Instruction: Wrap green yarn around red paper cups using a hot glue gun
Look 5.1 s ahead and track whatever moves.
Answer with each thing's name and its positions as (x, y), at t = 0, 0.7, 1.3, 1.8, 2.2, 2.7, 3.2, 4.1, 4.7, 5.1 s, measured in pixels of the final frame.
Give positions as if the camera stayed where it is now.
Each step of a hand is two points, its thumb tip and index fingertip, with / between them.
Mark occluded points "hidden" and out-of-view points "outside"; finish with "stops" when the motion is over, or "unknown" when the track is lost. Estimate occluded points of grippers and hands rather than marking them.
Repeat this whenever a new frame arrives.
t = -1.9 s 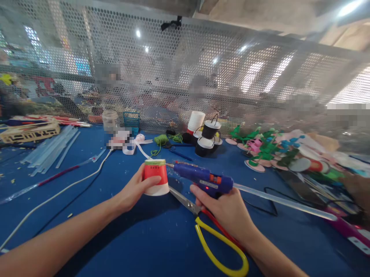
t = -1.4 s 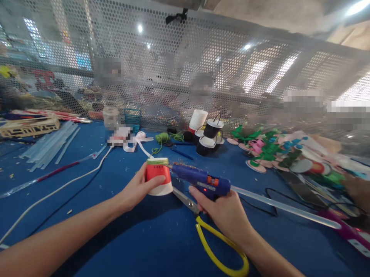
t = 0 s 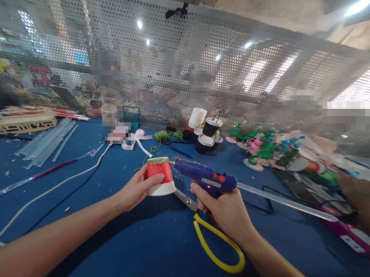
red paper cup: (160, 176) (161, 177) (162, 178) (159, 183) (155, 200) (154, 209) (153, 207) (151, 207) (152, 205) (155, 202)
blue hot glue gun: (208, 178) (209, 178) (201, 181) (205, 176) (212, 182) (209, 184) (207, 183) (209, 182) (207, 183) (202, 170)
left hand: (166, 173)/(165, 166) (167, 174)/(166, 166) (167, 175)/(169, 168) (164, 178)/(171, 176) (158, 192)/(169, 195) (157, 203)/(168, 205) (154, 198)/(166, 205) (152, 195)/(164, 207) (154, 198)/(165, 204) (157, 200)/(170, 197)
right hand: (190, 184)/(196, 202) (191, 183)/(198, 203) (187, 186)/(195, 204) (190, 184)/(195, 199) (199, 195)/(207, 205) (199, 199)/(208, 207) (199, 198)/(206, 208) (201, 197)/(207, 208) (200, 197)/(206, 209) (194, 181)/(200, 192)

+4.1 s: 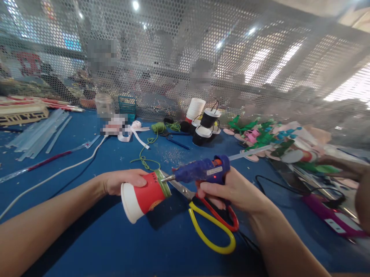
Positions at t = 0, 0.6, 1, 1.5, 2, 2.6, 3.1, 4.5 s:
red paper cup: (145, 196) (146, 195) (149, 191) (150, 163) (148, 158) (161, 156) (179, 151) (170, 159)
blue hot glue gun: (203, 171) (201, 172) (197, 160) (187, 149) (197, 137) (201, 154) stops
strand of green yarn: (145, 162) (145, 162) (145, 162) hidden hidden hidden (153, 165) (148, 159)
left hand: (145, 184)/(158, 196) (148, 187)/(159, 193) (150, 189)/(165, 187) (157, 166)/(156, 154) (155, 160)/(152, 149) (172, 164)/(162, 150) (151, 168)/(151, 164) (156, 147)/(154, 149)
right hand: (195, 185)/(200, 196) (193, 185)/(199, 197) (189, 170)/(195, 181) (188, 150)/(187, 159) (199, 141)/(201, 148) (155, 174)/(159, 151) (172, 159)/(180, 147) (163, 173)/(174, 143)

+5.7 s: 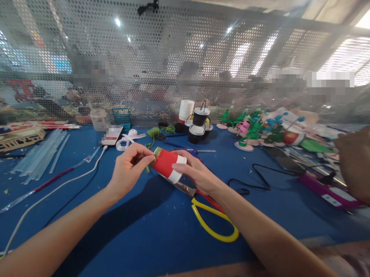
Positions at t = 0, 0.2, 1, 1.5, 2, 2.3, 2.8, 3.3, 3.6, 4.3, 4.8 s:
strand of green yarn: (149, 165) (154, 166) (162, 180) (164, 181) (163, 183) (166, 189) (163, 176) (163, 175) (166, 177) (167, 176) (166, 172)
left hand: (153, 156)/(152, 157) (156, 159)/(155, 161) (163, 172)/(165, 174) (164, 174)/(165, 177) (164, 178)/(161, 162) (168, 185)/(168, 165) (168, 170)/(165, 159) (164, 164)/(169, 161) (168, 173)/(169, 161) (169, 174)/(168, 161) (166, 177)/(164, 157)
right hand: (171, 165)/(169, 156) (174, 167)/(174, 152) (174, 161)/(172, 151) (173, 159)/(172, 152) (172, 162)/(171, 150) (171, 165)/(169, 150) (166, 173)/(175, 142) (168, 173)/(173, 143) (168, 175)/(169, 148) (168, 177)/(164, 158) (171, 169)/(166, 157)

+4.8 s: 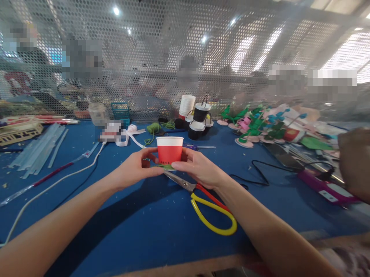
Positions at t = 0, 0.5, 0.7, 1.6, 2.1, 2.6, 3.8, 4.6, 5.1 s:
red paper cup: (169, 152) (169, 153) (168, 153) (164, 155) (163, 153) (158, 152) (144, 147) stops
blue hot glue gun: (191, 148) (191, 148) (191, 148) (191, 148) (191, 148) hidden (193, 150) (187, 160) (189, 160)
strand of green yarn: (165, 167) (166, 168) (166, 168) (164, 171) (163, 169) (162, 165) (156, 154) stops
left hand: (165, 172)/(163, 152) (162, 164)/(160, 154) (162, 165)/(161, 156) (163, 167)/(167, 160) (160, 160)/(164, 160) (159, 159)/(158, 158) (153, 157)/(151, 154) stops

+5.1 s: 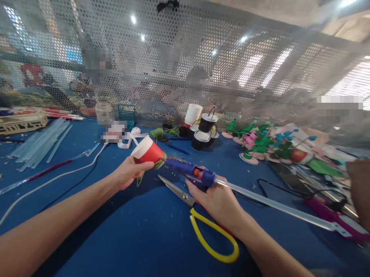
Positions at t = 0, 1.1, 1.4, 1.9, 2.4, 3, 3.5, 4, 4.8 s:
red paper cup: (149, 153) (150, 154) (150, 154) (150, 154) (150, 153) (150, 154) (151, 156) (150, 158) (155, 161)
blue hot glue gun: (194, 172) (197, 169) (198, 169) (199, 168) (196, 170) (200, 168) (200, 162) (193, 149) (191, 155)
strand of green yarn: (158, 164) (161, 165) (161, 165) (162, 165) (161, 164) (161, 165) (162, 165) (161, 168) (164, 175)
left hand: (156, 164)/(154, 158) (157, 166)/(153, 161) (158, 167)/(153, 162) (157, 168)/(153, 161) (157, 166)/(153, 159) (156, 167)/(153, 160) (156, 169)/(154, 162) (156, 169)/(152, 164) (159, 173)/(159, 167)
right hand: (190, 180)/(184, 181) (191, 183)/(187, 182) (192, 180)/(189, 184) (195, 181)/(190, 180) (196, 186)/(188, 184) (195, 184)/(189, 185) (191, 172)/(196, 182) (191, 151)/(196, 163) (167, 175)/(169, 172)

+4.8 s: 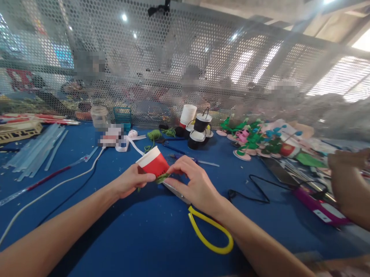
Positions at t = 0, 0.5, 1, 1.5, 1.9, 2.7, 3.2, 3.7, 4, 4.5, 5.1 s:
red paper cup: (154, 165) (155, 165) (156, 170) (157, 171) (157, 171) (157, 171) (157, 171) (158, 168) (163, 162) (166, 160) (163, 163)
strand of green yarn: (162, 178) (162, 181) (165, 184) (166, 186) (166, 186) (166, 185) (165, 186) (166, 183) (169, 175) (172, 172) (171, 178)
left hand: (158, 177)/(157, 170) (159, 179)/(158, 172) (156, 185)/(160, 172) (156, 187)/(162, 172) (155, 187)/(162, 172) (155, 187)/(162, 173) (155, 186)/(161, 173) (159, 182)/(162, 173) (164, 171)/(157, 169) (163, 172)/(155, 176) (163, 176)/(164, 168)
right hand: (166, 178)/(168, 175) (167, 177)/(168, 181) (176, 173)/(178, 178) (174, 174)/(177, 178) (172, 175)/(177, 175) (172, 169)/(173, 172) (170, 170)/(171, 170) (171, 168)/(166, 166) (176, 163)/(170, 161) (178, 160)/(171, 161) (177, 163)/(170, 164)

